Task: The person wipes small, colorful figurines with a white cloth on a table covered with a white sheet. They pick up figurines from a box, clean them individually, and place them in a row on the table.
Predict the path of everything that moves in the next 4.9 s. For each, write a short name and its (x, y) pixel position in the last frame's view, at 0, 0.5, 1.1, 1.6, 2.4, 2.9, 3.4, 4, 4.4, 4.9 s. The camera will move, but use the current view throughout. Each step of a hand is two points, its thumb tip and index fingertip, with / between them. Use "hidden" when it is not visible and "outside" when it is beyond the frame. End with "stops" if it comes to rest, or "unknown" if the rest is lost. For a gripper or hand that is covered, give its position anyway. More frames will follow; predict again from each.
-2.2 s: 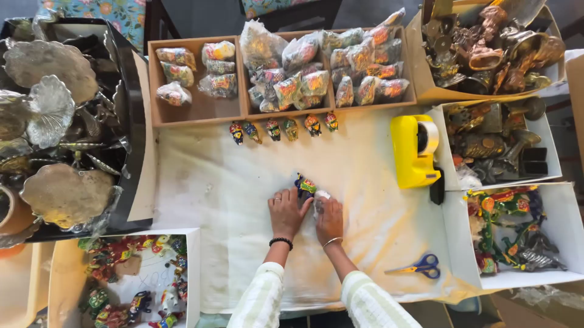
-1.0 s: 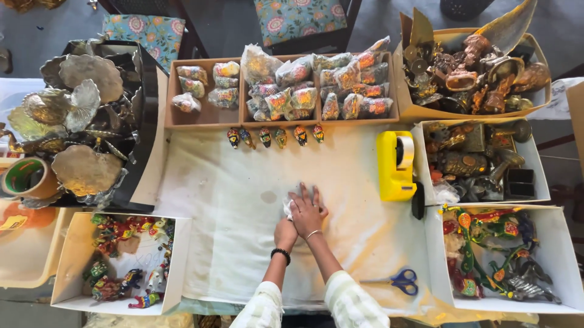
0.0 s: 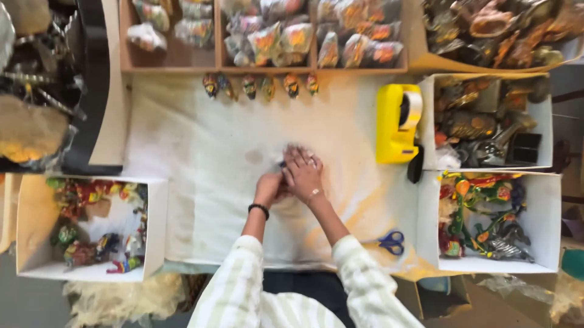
white cloth: (294, 176) (292, 177) (281, 170) (295, 181) (302, 200) (289, 172) (303, 192) (286, 178) (304, 214) (289, 176)
dark elephant figurine with lime-green saddle: (283, 166) (287, 185) (287, 186) (291, 184) (294, 186) (288, 186) (294, 196) (290, 190) (295, 194) (287, 191)
left hand: (284, 171)/(289, 183) (281, 178)/(287, 187) (283, 177)/(284, 187) (284, 176)/(284, 188) (288, 177)/(286, 188) (287, 178)/(285, 188) (288, 182)/(286, 188) (286, 182)/(285, 190) (290, 185)/(286, 190) (286, 180)/(284, 191)
right hand: (286, 170)/(286, 152) (308, 189)/(292, 180) (291, 188)/(287, 169) (307, 195)/(298, 178) (309, 220)/(301, 196) (287, 197)/(288, 170) (309, 207)/(304, 192) (300, 195)/(289, 175) (308, 219)/(297, 206) (288, 194)/(287, 173)

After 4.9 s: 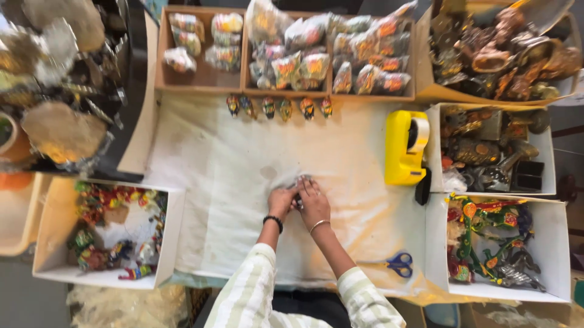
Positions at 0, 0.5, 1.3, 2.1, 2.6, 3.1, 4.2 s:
white cloth: (301, 182) (307, 177) (310, 189) (286, 183) (285, 181) (283, 183) (286, 190)
left hand: (298, 187)/(295, 198) (296, 185)/(299, 195) (282, 215)/(290, 218) (287, 184)/(302, 179) (277, 184)/(297, 180) (284, 190)/(298, 188) (291, 191)/(300, 186)
right hand: (298, 200)/(299, 178) (298, 203)/(301, 176) (306, 196)/(310, 180) (284, 202)/(285, 182) (278, 197)/(280, 178) (287, 180)/(293, 160) (292, 215)/(292, 193)

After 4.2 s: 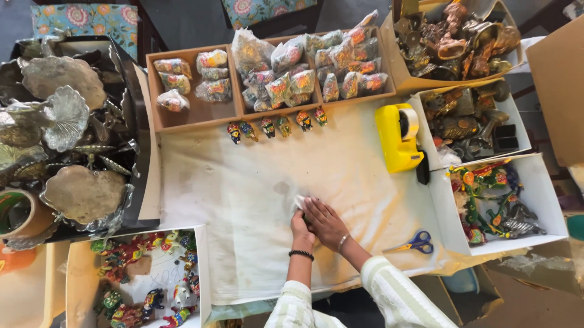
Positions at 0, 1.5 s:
white cloth: (299, 202) (337, 224)
left hand: (300, 205)/(307, 197) (212, 143)/(195, 141)
right hand: (310, 225)/(306, 203) (338, 238)/(335, 218)

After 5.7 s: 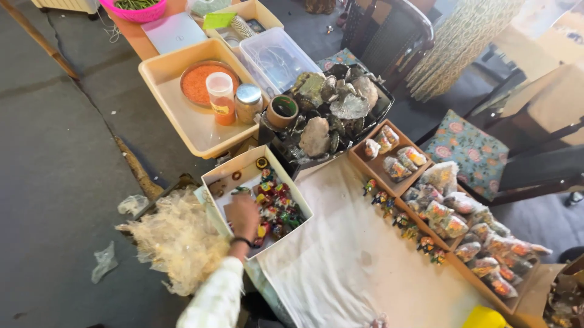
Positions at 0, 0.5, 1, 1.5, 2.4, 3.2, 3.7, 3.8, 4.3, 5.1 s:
white elephant figurine with red saddle: hidden hidden hidden hidden hidden (260, 205) (252, 191) (251, 188) (242, 174) (242, 174)
brown and gold figurine: (217, 189) (217, 169) (223, 186) hidden hidden (233, 177) stops
left hand: (253, 201)/(253, 203) (224, 174)/(223, 175) (214, 184)/(212, 175) (260, 217)/(258, 187) (278, 215)/(275, 206) (252, 191)/(254, 189) (273, 229)/(269, 205) (265, 221)/(266, 206) (258, 225)/(257, 205) (265, 245)/(277, 238)

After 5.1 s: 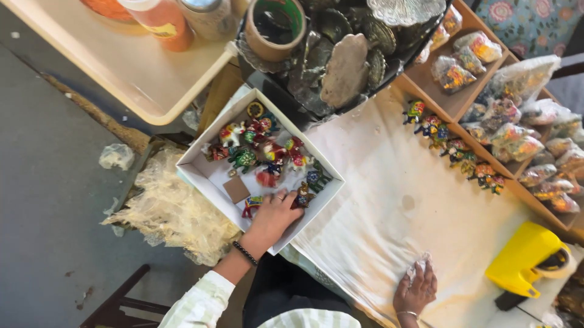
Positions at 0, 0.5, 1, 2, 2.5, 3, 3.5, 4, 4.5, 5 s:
white cloth: (418, 269) (420, 265) (413, 270) (401, 275) (403, 271) (401, 267) (410, 264) (410, 262) (414, 265) (416, 260)
green elephant figurine: (243, 159) (243, 159) (243, 159) (243, 159) (243, 159) (243, 159) (243, 159) (243, 159) (257, 193) (258, 187)
left hand: (283, 209)/(296, 199) (312, 181)/(309, 178) (306, 214)/(295, 198) (251, 191)/(248, 169) (251, 148)/(250, 127) (251, 179)/(257, 157) (290, 182)/(295, 163) (230, 190)/(229, 184) (262, 199)/(264, 190) (253, 181)/(253, 178)
right hand: (406, 278)/(417, 265) (408, 274)/(419, 260) (402, 275)/(412, 266) (391, 280)/(402, 270) (389, 279)/(402, 267) (387, 275)/(400, 264) (397, 272)/(408, 263) (399, 266)/(409, 258) (402, 271)/(413, 261) (405, 267)/(415, 258)

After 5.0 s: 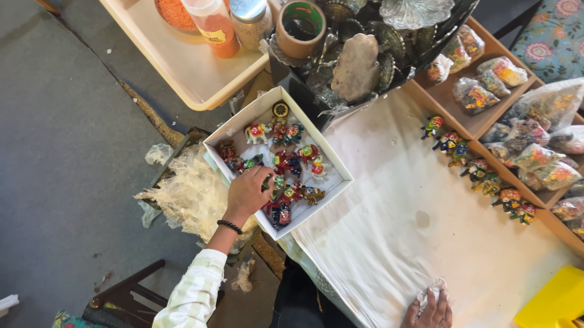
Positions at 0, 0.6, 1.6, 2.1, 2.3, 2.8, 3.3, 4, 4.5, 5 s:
white cloth: (432, 293) (433, 300) (432, 297) (419, 295) (409, 292) (398, 299) (396, 289) (442, 274) (434, 270) (421, 233)
green elephant figurine: (273, 183) (281, 177) (280, 173) hidden hidden hidden hidden (441, 202) stops
red elephant figurine: (291, 193) (291, 193) hidden hidden hidden hidden hidden (446, 239) (422, 240) (410, 239)
left hand: (270, 177)/(270, 174) (271, 191)/(278, 160) (271, 192)/(287, 180) (269, 191)/(276, 174) (264, 192)/(274, 174) (259, 191)/(271, 164) (284, 176)/(288, 159) (414, 244)/(436, 241) (393, 254)/(406, 234) (397, 257)/(408, 246)
right hand: (419, 300)/(431, 290) (421, 302)/(433, 293) (419, 303)/(431, 293) (404, 302)/(419, 292) (397, 299)/(412, 291) (380, 308)/(399, 294) (392, 297)/(401, 287) (423, 279)/(442, 270) (420, 276)/(438, 268) (412, 238)/(427, 232)

